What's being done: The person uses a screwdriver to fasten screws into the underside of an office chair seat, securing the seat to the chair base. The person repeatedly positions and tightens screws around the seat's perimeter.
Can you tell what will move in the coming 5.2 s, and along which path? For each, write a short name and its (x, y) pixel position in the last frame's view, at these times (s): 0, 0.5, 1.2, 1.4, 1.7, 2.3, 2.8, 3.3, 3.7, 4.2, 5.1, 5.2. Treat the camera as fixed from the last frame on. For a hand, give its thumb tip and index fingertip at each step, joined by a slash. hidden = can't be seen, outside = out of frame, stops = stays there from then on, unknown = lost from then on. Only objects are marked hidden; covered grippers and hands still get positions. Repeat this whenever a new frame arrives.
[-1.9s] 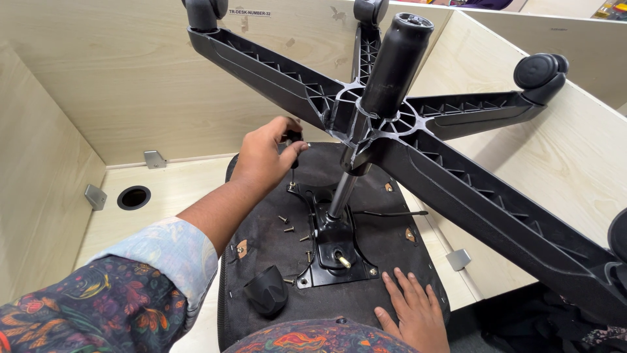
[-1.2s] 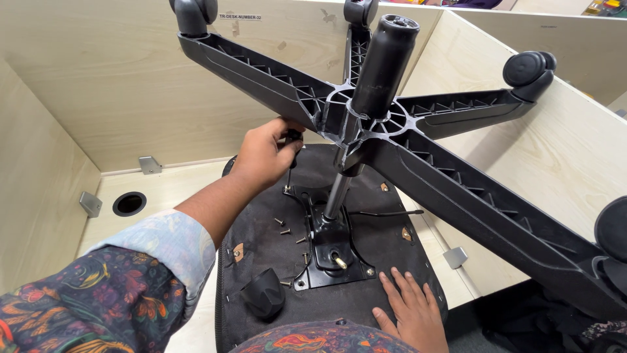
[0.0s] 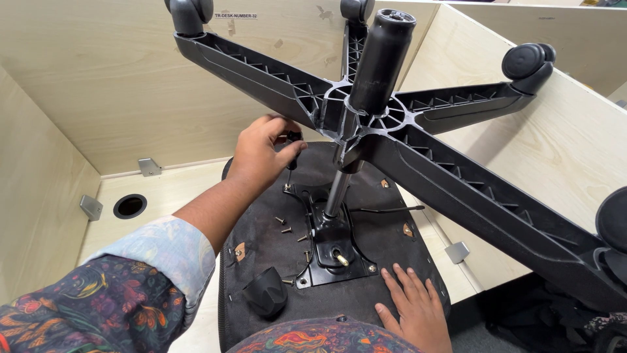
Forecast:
left hand: (304, 146)/(296, 133) (298, 142)/(289, 131) (294, 139)/(287, 129) (290, 132)/(287, 122) (302, 143)/(296, 131) (305, 144)/(299, 129) (303, 143)/(301, 132) (306, 140)/(297, 132) (300, 140)/(297, 133) (295, 135)/(293, 126) (302, 140)/(296, 129) (301, 141)/(298, 134)

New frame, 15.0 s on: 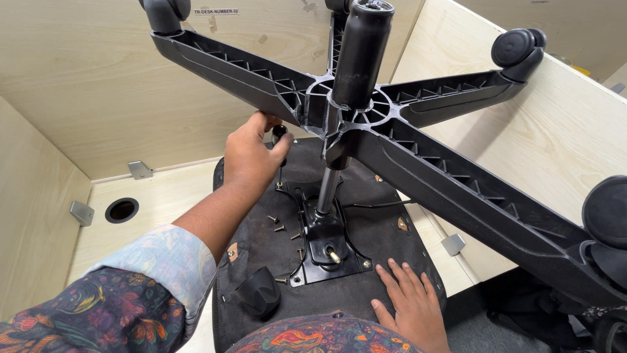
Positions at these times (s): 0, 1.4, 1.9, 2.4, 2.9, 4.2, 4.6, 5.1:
left hand: (289, 134)/(278, 126) (290, 135)/(285, 127) (293, 139)/(284, 135) (285, 134)/(286, 126) (284, 136)/(286, 127) (280, 145)/(282, 136) (268, 155)/(290, 143) (284, 145)/(273, 138)

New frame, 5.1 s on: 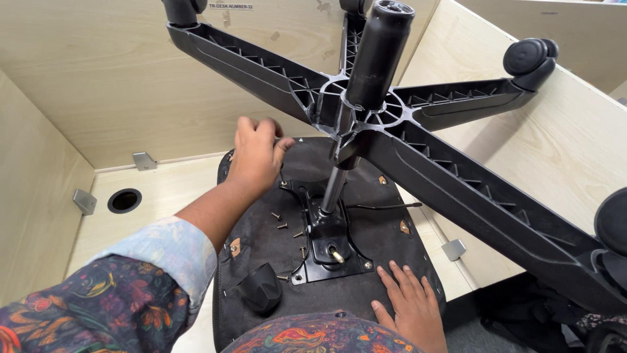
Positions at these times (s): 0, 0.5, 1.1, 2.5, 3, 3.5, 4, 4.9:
left hand: (289, 142)/(278, 135) (289, 136)/(279, 120) (288, 128)/(288, 119) (294, 133)/(287, 126) (284, 128)/(291, 120) (287, 133)/(292, 122) (287, 133)/(291, 126) (287, 142)/(302, 135)

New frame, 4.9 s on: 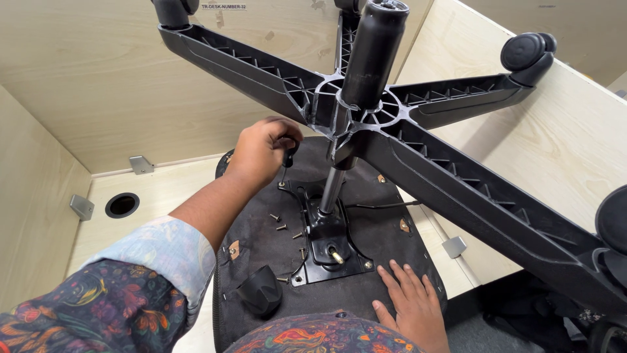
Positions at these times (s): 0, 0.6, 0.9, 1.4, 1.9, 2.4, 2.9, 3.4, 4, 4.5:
left hand: (284, 144)/(298, 136) (288, 138)/(286, 123) (281, 133)/(290, 126) (282, 135)/(292, 127) (287, 137)/(284, 123) (286, 131)/(284, 122) (295, 138)/(291, 131) (286, 131)/(281, 124) (291, 131)/(299, 134) (313, 121)/(306, 129)

